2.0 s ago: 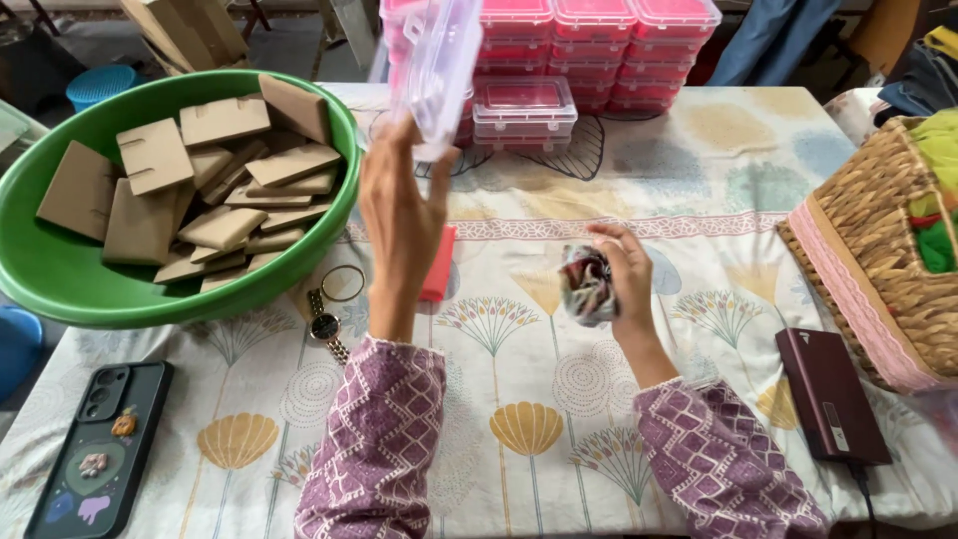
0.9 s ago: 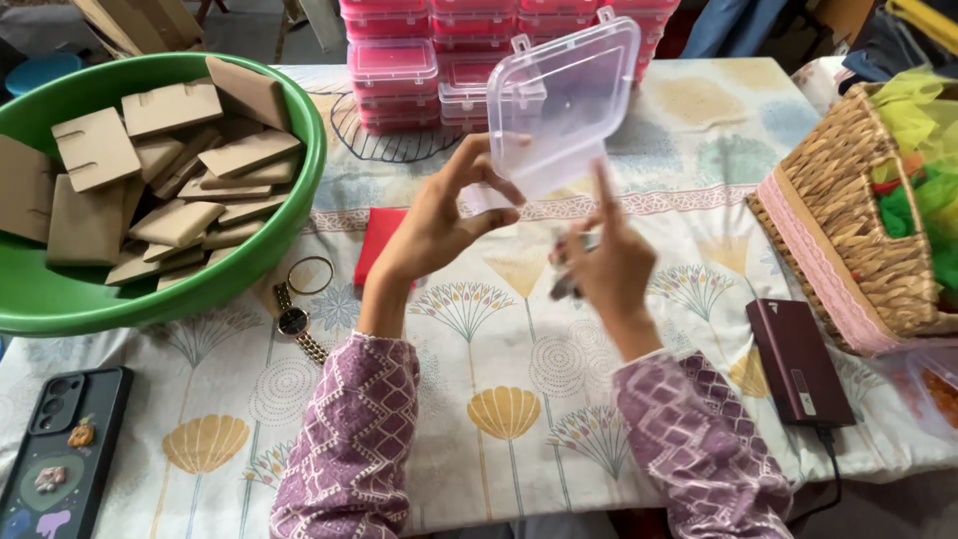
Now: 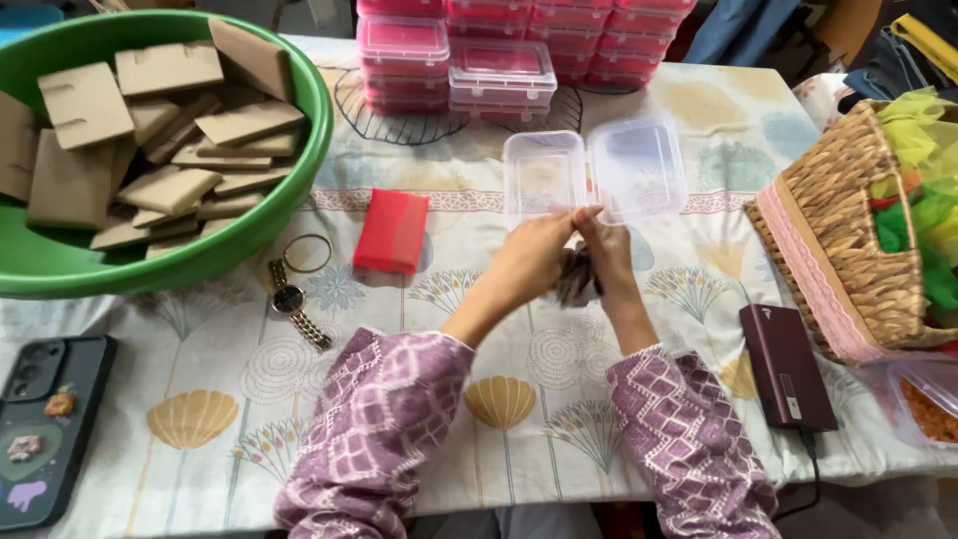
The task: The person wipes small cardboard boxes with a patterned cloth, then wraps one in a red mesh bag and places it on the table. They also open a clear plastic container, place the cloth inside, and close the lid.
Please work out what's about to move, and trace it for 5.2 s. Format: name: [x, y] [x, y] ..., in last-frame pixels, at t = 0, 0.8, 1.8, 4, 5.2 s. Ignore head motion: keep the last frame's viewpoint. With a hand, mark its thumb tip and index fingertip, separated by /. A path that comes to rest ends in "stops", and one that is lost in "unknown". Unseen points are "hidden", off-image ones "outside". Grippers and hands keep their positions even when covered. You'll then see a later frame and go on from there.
patterned cloth: [576, 275] [654, 216] [530, 253] hidden [545, 331]
clear plastic hinged container: [591, 175] [552, 225] [561, 227] hidden hidden
left hand: [555, 240]/[584, 196] [528, 310]/[525, 204] [537, 303]/[518, 218] [539, 378]/[555, 318] [545, 354]/[542, 305]
right hand: [585, 212]/[575, 208] [644, 195]/[675, 191] [537, 261]/[532, 245] unknown

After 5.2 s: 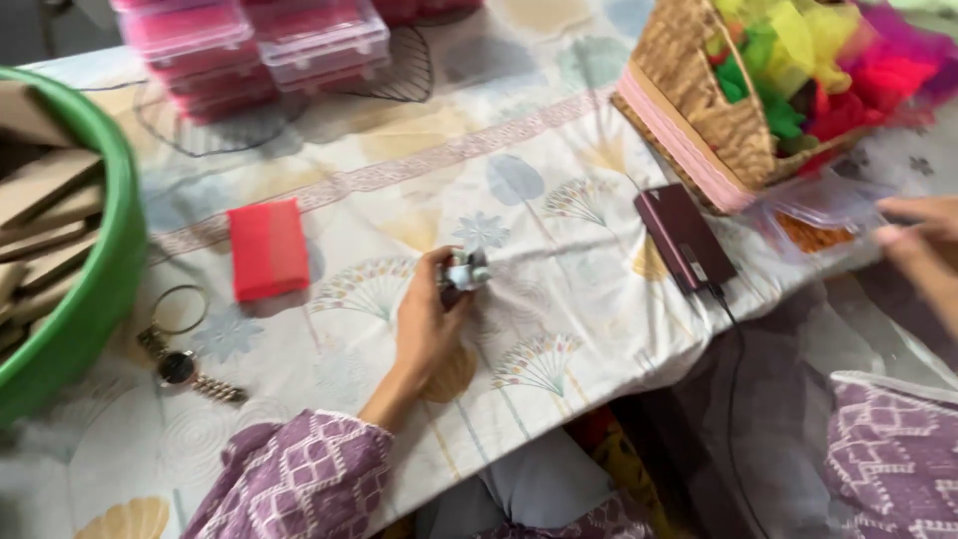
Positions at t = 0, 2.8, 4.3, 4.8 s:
patterned cloth: [463, 274] [408, 228] [354, 252] [362, 253]
left hand: [470, 296]/[452, 250] [428, 238]/[390, 201] [367, 268]/[333, 239] [389, 269]/[355, 240]

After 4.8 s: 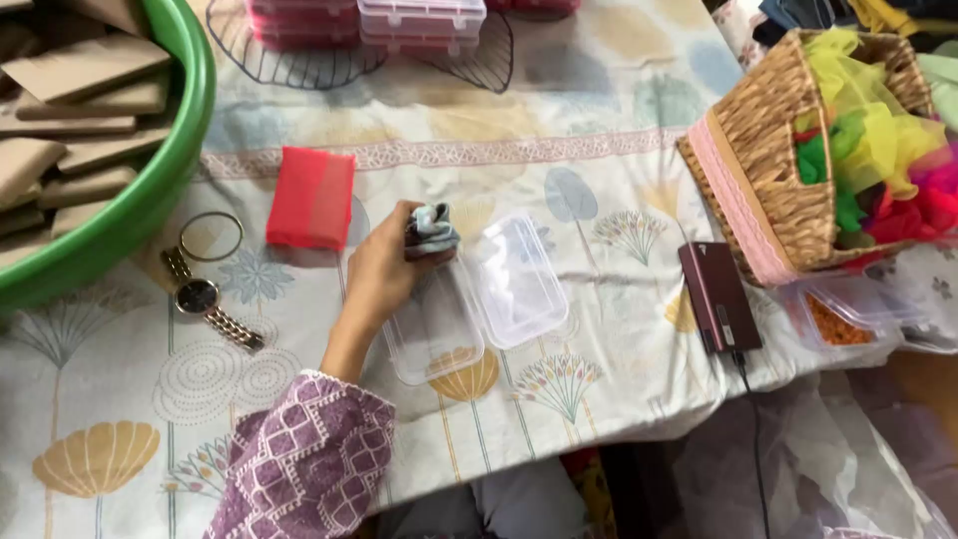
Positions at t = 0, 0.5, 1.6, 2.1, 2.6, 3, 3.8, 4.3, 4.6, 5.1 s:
patterned cloth: [430, 231] [412, 213] [491, 235] [458, 237] [476, 223] [497, 221] [453, 240] [453, 229] [500, 231] [499, 225]
clear plastic hinged container: [473, 302] [473, 302] [471, 236] [475, 222] [468, 198] [474, 200] [470, 189] [474, 191] [477, 197] [476, 204]
left hand: [453, 253]/[426, 216] [429, 230]/[395, 192] [461, 291]/[434, 192] [469, 291]/[445, 203] [478, 289]/[439, 196] [486, 290]/[436, 192] [478, 286]/[436, 193] [482, 288]/[436, 192] stops

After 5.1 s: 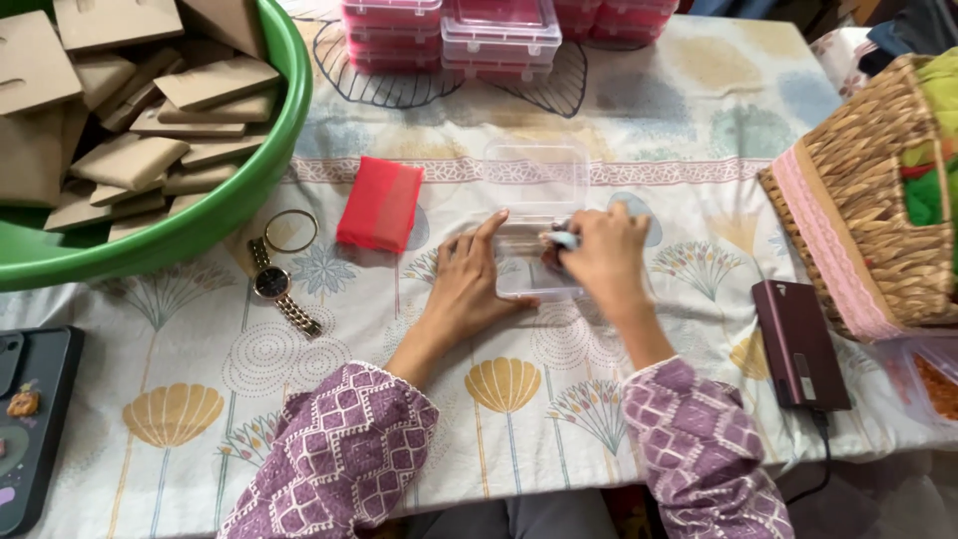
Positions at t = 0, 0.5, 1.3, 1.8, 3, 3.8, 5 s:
patterned cloth: [558, 244] [551, 244] [522, 247] [542, 240] [554, 240] [528, 243] [525, 259]
right hand: [548, 253]/[564, 237] [541, 252]/[552, 238] [531, 263]/[531, 237] [538, 256]/[543, 236] [557, 258]/[550, 236] [532, 250]/[534, 231] [540, 264]/[537, 248]

